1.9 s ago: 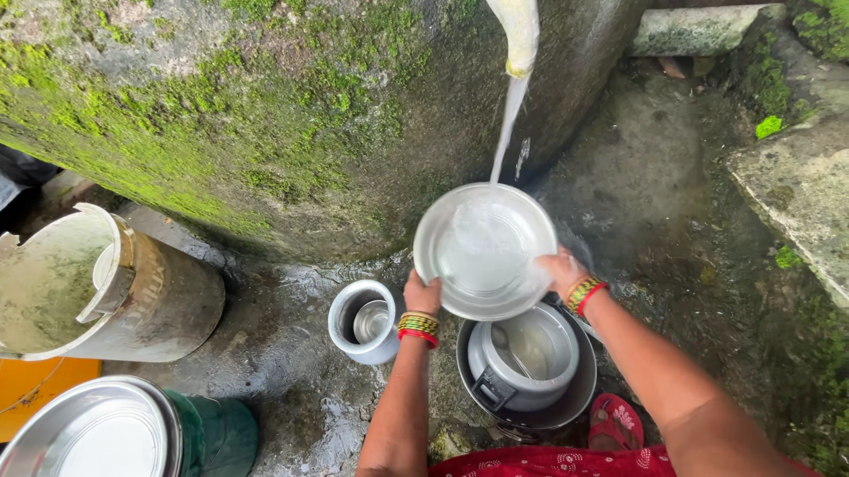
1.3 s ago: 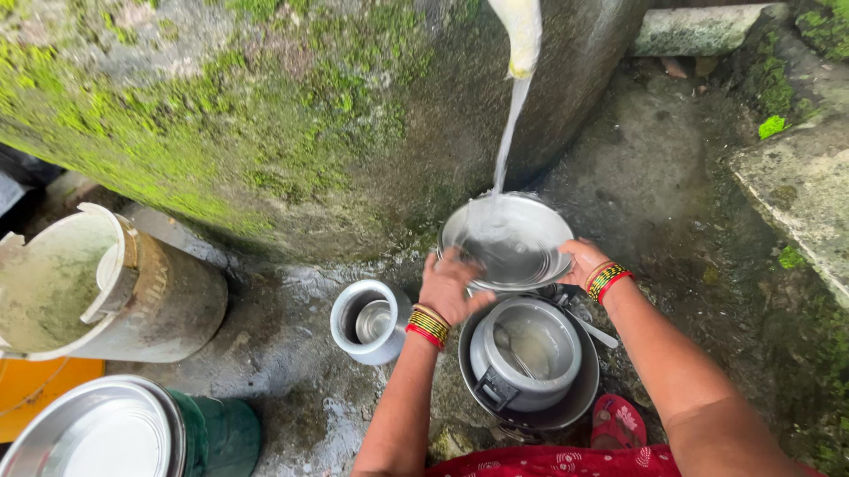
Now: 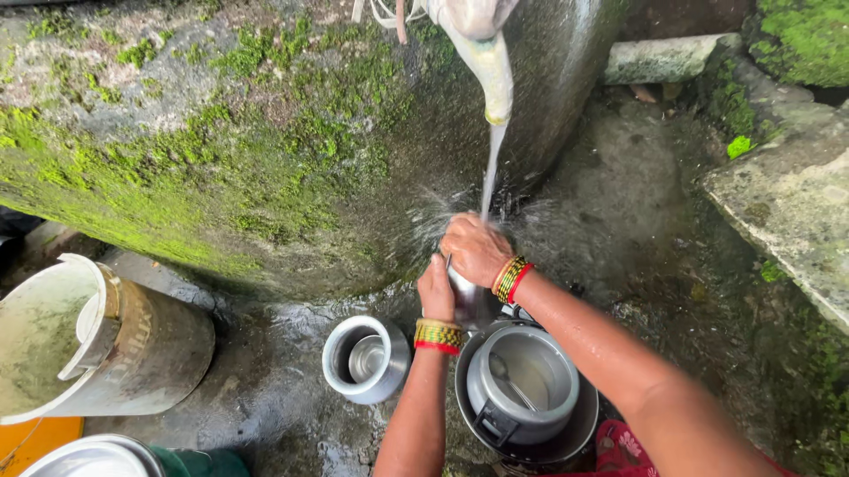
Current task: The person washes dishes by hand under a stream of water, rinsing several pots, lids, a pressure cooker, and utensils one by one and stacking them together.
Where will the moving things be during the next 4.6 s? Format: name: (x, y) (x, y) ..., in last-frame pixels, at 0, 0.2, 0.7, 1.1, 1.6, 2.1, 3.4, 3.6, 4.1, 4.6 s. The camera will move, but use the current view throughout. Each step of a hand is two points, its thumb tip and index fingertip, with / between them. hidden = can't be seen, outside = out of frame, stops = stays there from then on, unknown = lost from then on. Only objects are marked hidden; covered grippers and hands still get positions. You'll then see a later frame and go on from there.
shallow steel bowl: (467, 282) (480, 261) (466, 275) (482, 271) (482, 275) (499, 291) (475, 281) (479, 276) (491, 280) (467, 281)
left hand: (438, 258)/(452, 271) (433, 276)/(436, 295) (400, 295)/(413, 283) (420, 288)/(413, 281) (437, 285)/(433, 268) (443, 310)/(440, 284) (436, 308)/(419, 277) (436, 312)/(423, 281) (452, 300)/(437, 282) (419, 299)/(433, 300)
right hand: (456, 244)/(458, 247) (516, 204)/(505, 202) (521, 234)/(509, 239) (515, 222)/(512, 226) (458, 320)/(452, 307) (504, 242)/(500, 244) (535, 278)/(533, 260) (530, 290)/(533, 270) (541, 290)/(535, 284) (522, 294)/(522, 278)

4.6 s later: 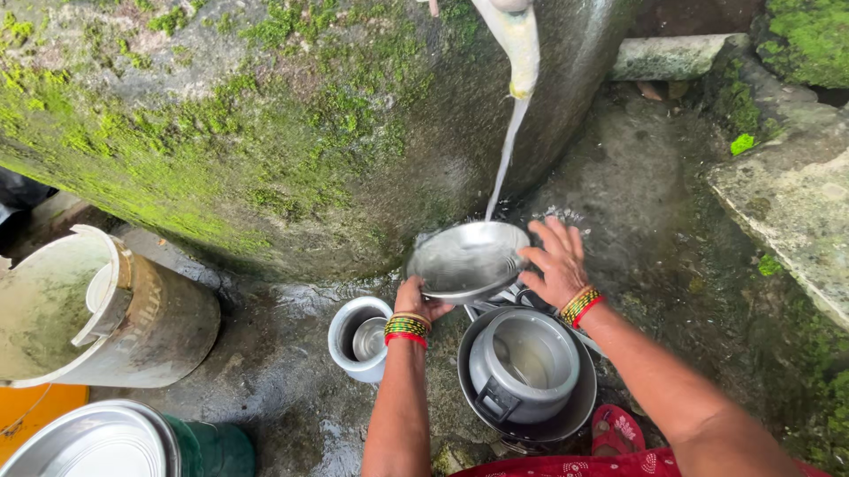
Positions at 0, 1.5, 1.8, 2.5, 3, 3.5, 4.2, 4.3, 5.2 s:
shallow steel bowl: (468, 261) (471, 237) (471, 262) (441, 318) (418, 342) outside outside outside outside
left hand: (422, 278)/(435, 280) (411, 271)/(418, 265) (410, 264)/(408, 262) (411, 303)/(397, 261) (392, 329)/(425, 299) (270, 467)/(277, 450) outside outside (443, 377)/(450, 366)
right hand: (524, 269)/(524, 253) (531, 199)/(523, 206) (501, 226)/(504, 240) (493, 334)/(492, 320) (471, 319)/(475, 317) (335, 371)/(314, 352) (352, 408)/(347, 408) (372, 391)/(366, 386) (542, 323)/(541, 321)

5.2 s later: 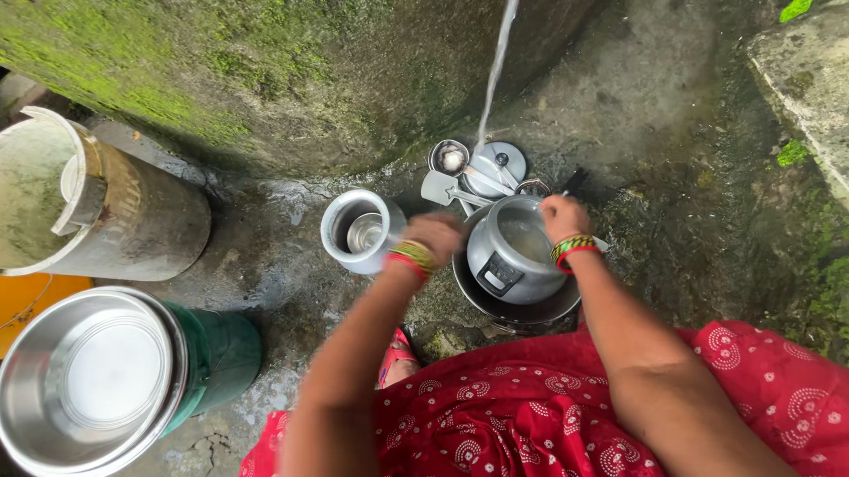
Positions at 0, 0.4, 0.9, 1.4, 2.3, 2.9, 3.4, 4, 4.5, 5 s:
metal wok with two loop handles: (520, 268) (520, 268) (520, 268) (532, 276) (651, 198) (639, 133) (543, 144) (525, 84) (513, 103) (504, 104)
aluminium pressure cooker pot: (519, 249) (528, 247) (519, 241) (514, 218) (470, 222) (465, 220) (458, 235) stops
left hand: (444, 247)/(451, 239) (519, 280)/(524, 277) (528, 276)/(530, 277) (531, 252)/(521, 229) (489, 257)/(483, 237) (456, 253)/(461, 254) (552, 214)/(552, 200) (501, 90)/(495, 111) (434, 112)/(438, 135) (409, 127)/(429, 129)
right hand: (547, 209)/(546, 207) (533, 242)/(531, 240) (646, 188)/(642, 187) (562, 280)/(563, 280) (718, 200)/(712, 196) (683, 177)/(685, 170) (582, 195)/(571, 203) (515, 97)/(548, 55) (565, 51)/(580, 41) (581, 34)/(567, 60)

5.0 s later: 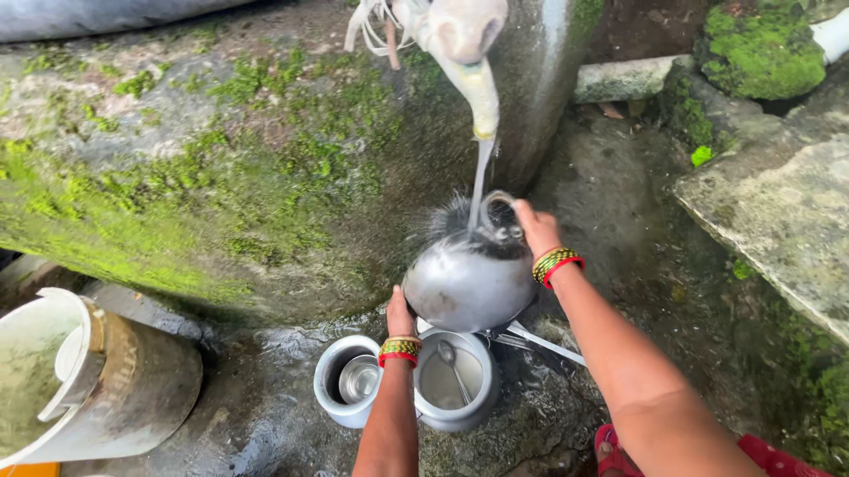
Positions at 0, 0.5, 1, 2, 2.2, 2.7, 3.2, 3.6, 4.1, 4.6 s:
metal wok with two loop handles: (470, 274) (478, 280) (474, 285) (466, 278) (458, 279) (475, 274) (500, 286) (487, 277) (470, 287) (469, 313)
left hand: (392, 285)/(411, 284) (452, 256)/(450, 265) (432, 268)/(440, 269) (401, 304)/(425, 288) (406, 307)/(436, 290) (432, 278)/(436, 274) (453, 258)/(427, 231) (463, 243)/(457, 257) (443, 259)/(447, 272) (512, 315)/(487, 319)
right hand: (524, 201)/(518, 219) (453, 241)/(473, 243) (448, 235)/(448, 228) (531, 257)/(520, 249) (489, 254)/(488, 238) (481, 227)/(486, 220) (480, 275)/(475, 264) (469, 242)/(463, 225) (472, 240)/(475, 231) (544, 302)/(515, 338)

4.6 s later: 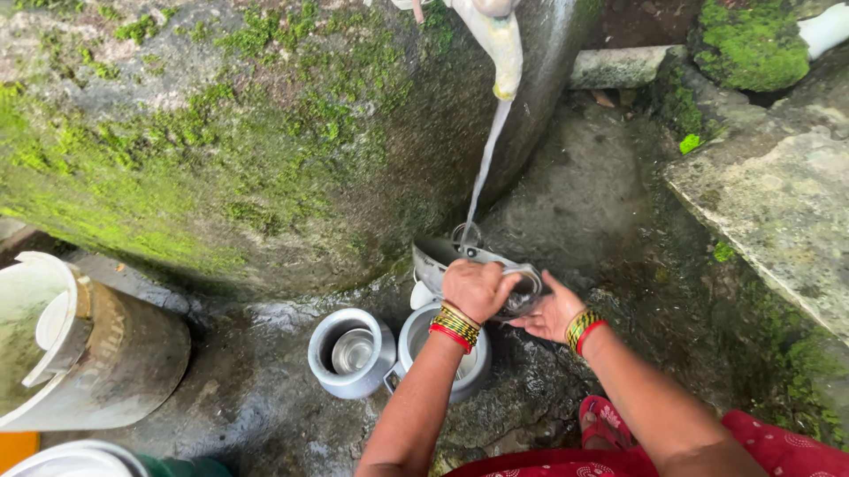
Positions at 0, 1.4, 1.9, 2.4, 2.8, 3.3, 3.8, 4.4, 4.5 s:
metal wok with two loop handles: (475, 278) (489, 264) (502, 266) (500, 266) (492, 262) (490, 265) (509, 265) (516, 259) (517, 257)
left hand: (520, 276)/(496, 280) (456, 308)/(435, 281) (464, 319)/(446, 287) (464, 306)/(450, 287) (461, 308)/(440, 282) (458, 299)/(448, 283) (460, 329)/(471, 305) (496, 343)/(499, 316) (497, 332)/(493, 312)
right hand: (546, 271)/(516, 305) (557, 244)/(557, 234) (441, 247)/(442, 240) (455, 252)/(451, 252) (544, 248)/(545, 240) (532, 310)/(521, 302) (544, 321)/(543, 299) (554, 312)/(555, 292) (553, 309)/(562, 288)

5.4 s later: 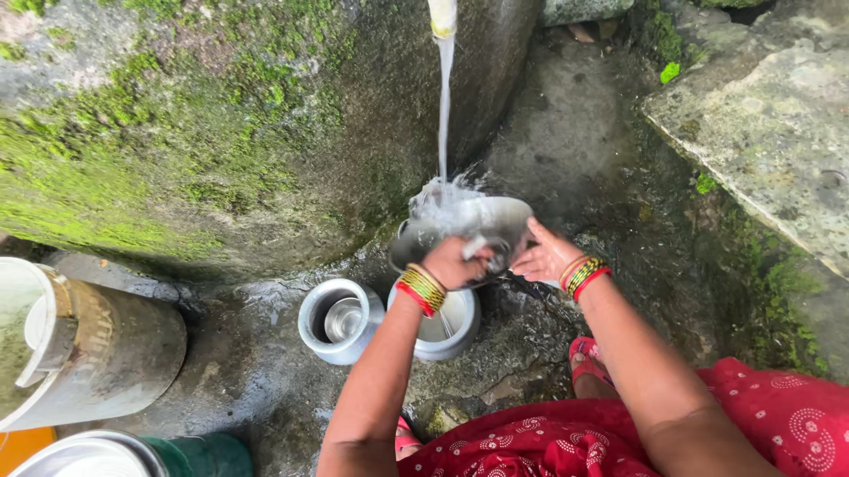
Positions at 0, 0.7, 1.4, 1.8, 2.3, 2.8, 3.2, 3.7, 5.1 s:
metal wok with two loop handles: (464, 236) (452, 188) (458, 202) (469, 224) (454, 261) (336, 325) (256, 339) outside outside
left hand: (484, 268)/(491, 258) (426, 183)/(431, 171) (383, 235)/(397, 225) (388, 239)/(398, 233) (363, 237)/(368, 231) (273, 341)/(281, 338) (223, 426)/(185, 397) outside outside
right hand: (534, 223)/(526, 240) (448, 142)/(461, 115) (538, 200)/(504, 202) (559, 193)/(520, 192) (535, 197)/(508, 199) (415, 235)/(401, 230) (362, 252)/(321, 273) (89, 420)/(65, 401) (464, 350)/(464, 340)

